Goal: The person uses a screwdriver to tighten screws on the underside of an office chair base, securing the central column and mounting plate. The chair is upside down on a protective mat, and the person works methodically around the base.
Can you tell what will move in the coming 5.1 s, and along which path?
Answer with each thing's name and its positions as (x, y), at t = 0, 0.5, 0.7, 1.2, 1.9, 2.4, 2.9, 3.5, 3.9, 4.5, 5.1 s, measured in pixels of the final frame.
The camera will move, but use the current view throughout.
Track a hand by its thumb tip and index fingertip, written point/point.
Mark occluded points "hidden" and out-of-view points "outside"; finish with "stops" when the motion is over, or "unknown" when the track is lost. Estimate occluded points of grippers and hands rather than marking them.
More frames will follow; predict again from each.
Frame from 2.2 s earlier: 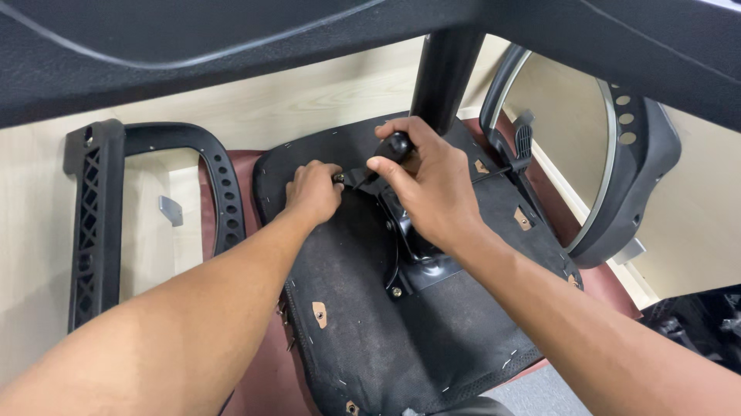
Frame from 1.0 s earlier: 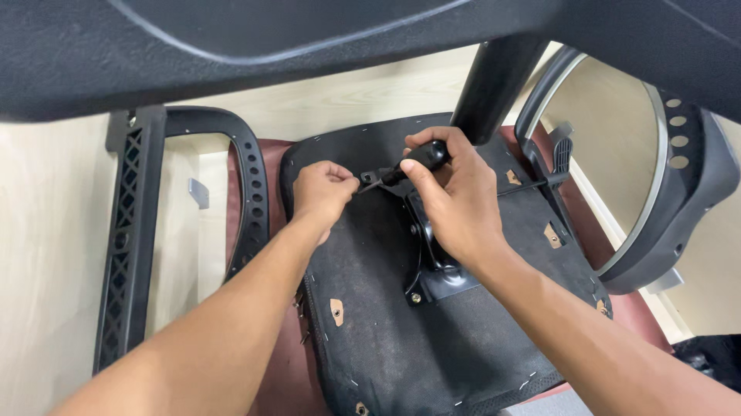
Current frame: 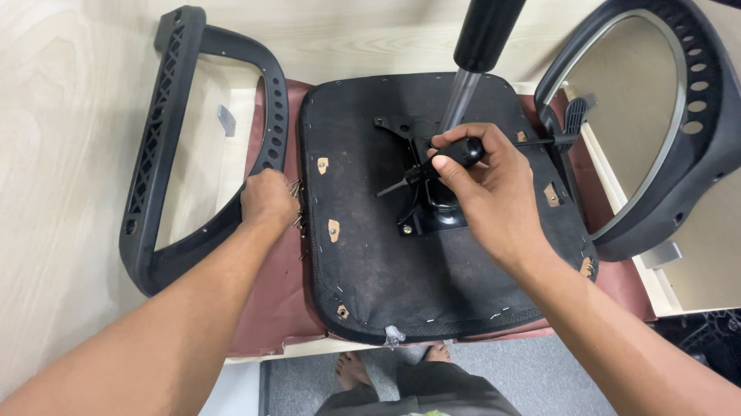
black-handled screwdriver: (431, 169) (496, 184) (480, 194) (450, 189) (435, 188) (437, 195) (439, 183) (444, 184) stops
small brass screw: (408, 230) (408, 230) (408, 230) (406, 229) (403, 227) (418, 233) (431, 231) (436, 235) (438, 235) (441, 230) (447, 227)
left hand: (290, 199)/(288, 193) (353, 190)/(346, 174) (406, 228)/(403, 207) (405, 232)/(405, 223) (404, 241)/(399, 219) (404, 251)/(393, 225) (403, 247)/(394, 222) (396, 239)/(377, 212) (382, 226)/(378, 211) stops
right hand: (439, 160)/(446, 139) (512, 173)/(518, 147) (493, 182)/(498, 154) (447, 184)/(454, 142) (417, 190)/(425, 142) (432, 188)/(440, 147) (438, 171)/(429, 119) (447, 156)/(439, 127) (454, 152)/(443, 122) (441, 158)/(432, 131) (439, 158)/(433, 127)

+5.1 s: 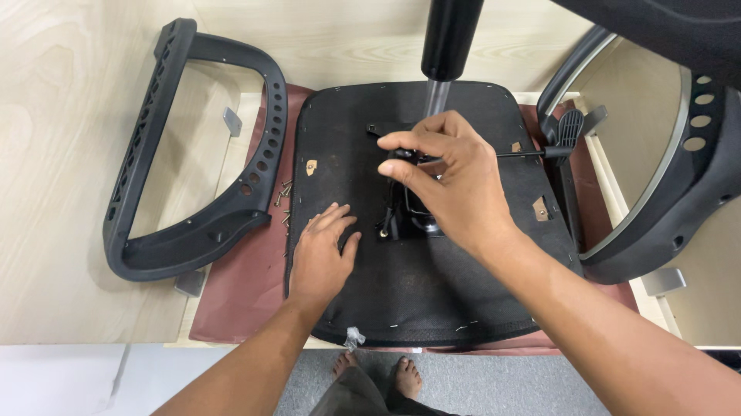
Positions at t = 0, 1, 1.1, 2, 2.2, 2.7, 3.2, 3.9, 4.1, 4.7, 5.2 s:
left hand: (356, 235)/(354, 219) (360, 239)/(368, 224) (360, 239)/(368, 224) (360, 238)/(366, 222) (361, 238)/(367, 223) (360, 238)/(368, 222) (359, 237)/(367, 222) (371, 231)/(378, 222) (378, 236)/(378, 223) (384, 235)/(378, 224) (385, 236)/(379, 225)
right hand: (386, 165)/(381, 135) (381, 160)/(375, 138) (388, 158)/(376, 131) (382, 169)/(376, 137) (402, 158)/(390, 129) (393, 163)/(389, 134) (396, 158)/(381, 132) (402, 163)/(391, 129) (397, 175)/(390, 135) (405, 176)/(389, 151) (385, 182)/(380, 158)

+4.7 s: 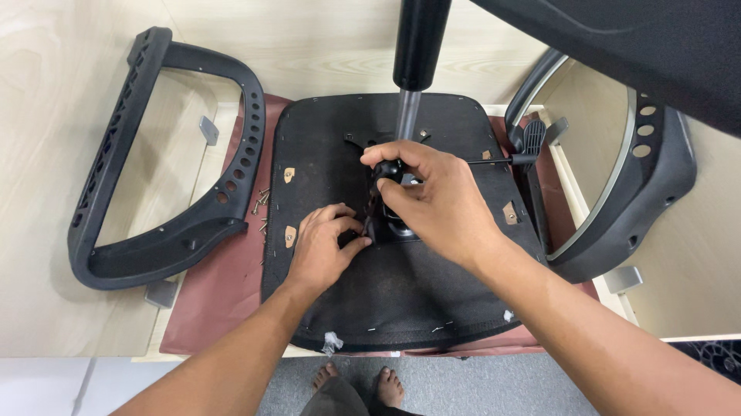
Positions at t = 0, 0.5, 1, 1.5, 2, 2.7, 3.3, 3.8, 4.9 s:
black-handled screwdriver: (377, 194) (376, 199) (365, 193) (363, 195) (362, 187) (369, 192) (366, 192) (362, 196) (355, 188)
right hand: (384, 184)/(368, 159) (364, 189)/(359, 166) (364, 180)/(356, 150) (354, 171)/(347, 158) (359, 162)/(353, 140) (371, 167)/(367, 138) (365, 172)/(359, 149) (348, 181)/(347, 154) (355, 169)/(343, 145)

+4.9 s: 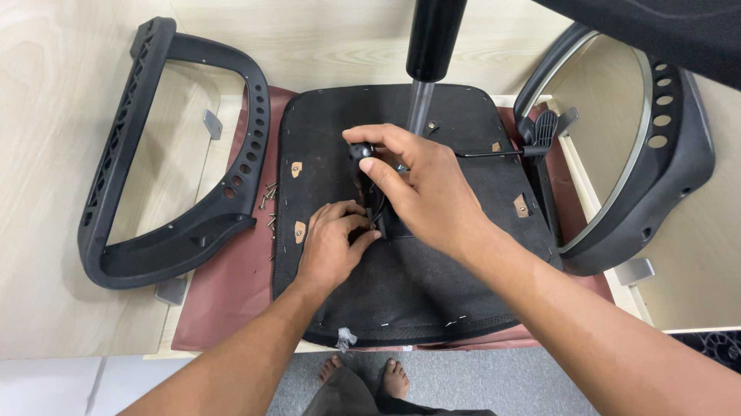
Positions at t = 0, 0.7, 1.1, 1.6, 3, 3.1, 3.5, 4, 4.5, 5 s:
right hand: (364, 163)/(351, 139) (369, 164)/(357, 142) (361, 159)/(349, 133) (362, 161)/(352, 138) (381, 149)/(369, 118) (365, 160)/(366, 127) (360, 167)/(364, 142) (367, 155)/(358, 133) (362, 159)/(360, 136) (366, 153)/(359, 127)

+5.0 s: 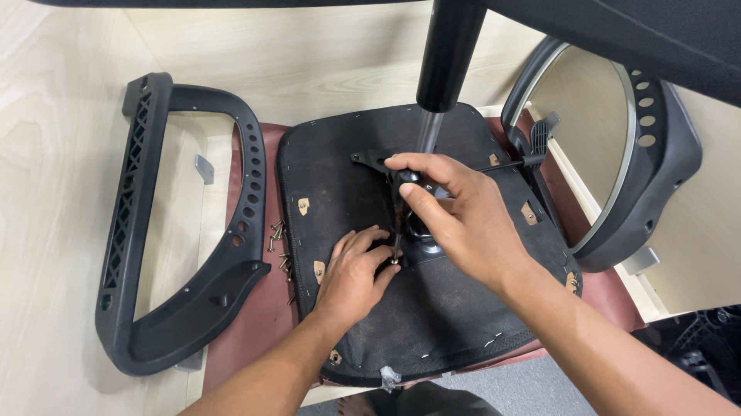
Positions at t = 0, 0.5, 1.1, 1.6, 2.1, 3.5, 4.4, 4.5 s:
black-handled screwdriver: (402, 210) (402, 213) (406, 217) (403, 210) (407, 210) (405, 215) (412, 214) (420, 203)
right hand: (405, 188)/(393, 163) (399, 197)/(392, 170) (400, 199)/(394, 173) (408, 190)/(390, 167) (410, 187)/(398, 157) (404, 200)/(391, 162) (413, 202)/(403, 167) (423, 187)/(416, 158)

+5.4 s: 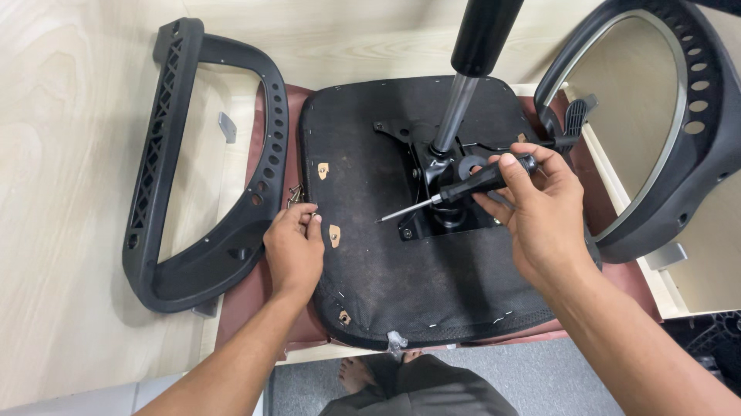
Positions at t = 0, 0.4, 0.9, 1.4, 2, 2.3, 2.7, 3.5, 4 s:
black-handled screwdriver: (463, 188) (471, 199) (530, 207) (566, 215) (573, 184) (555, 187) (570, 185) (569, 178) (570, 172)
small brass screw: hidden hidden (494, 222) (494, 222) (494, 222) (494, 222) (508, 229) (510, 228) (463, 231)
left hand: (315, 216)/(313, 206) (300, 210)/(300, 195) (384, 233)/(376, 209) (408, 238)/(396, 212) (482, 258)/(478, 226) (485, 260)/(476, 223) (496, 254)/(487, 221) (499, 253)/(488, 223) (492, 230)/(486, 223)
right hand: (507, 159)/(511, 149) (508, 174)/(514, 160) (574, 186)/(582, 171) (605, 193)/(608, 177) (582, 167)/(588, 146) (560, 180)/(558, 149) (555, 181)/(568, 140) (556, 167)/(566, 127) (554, 177)/(568, 138)

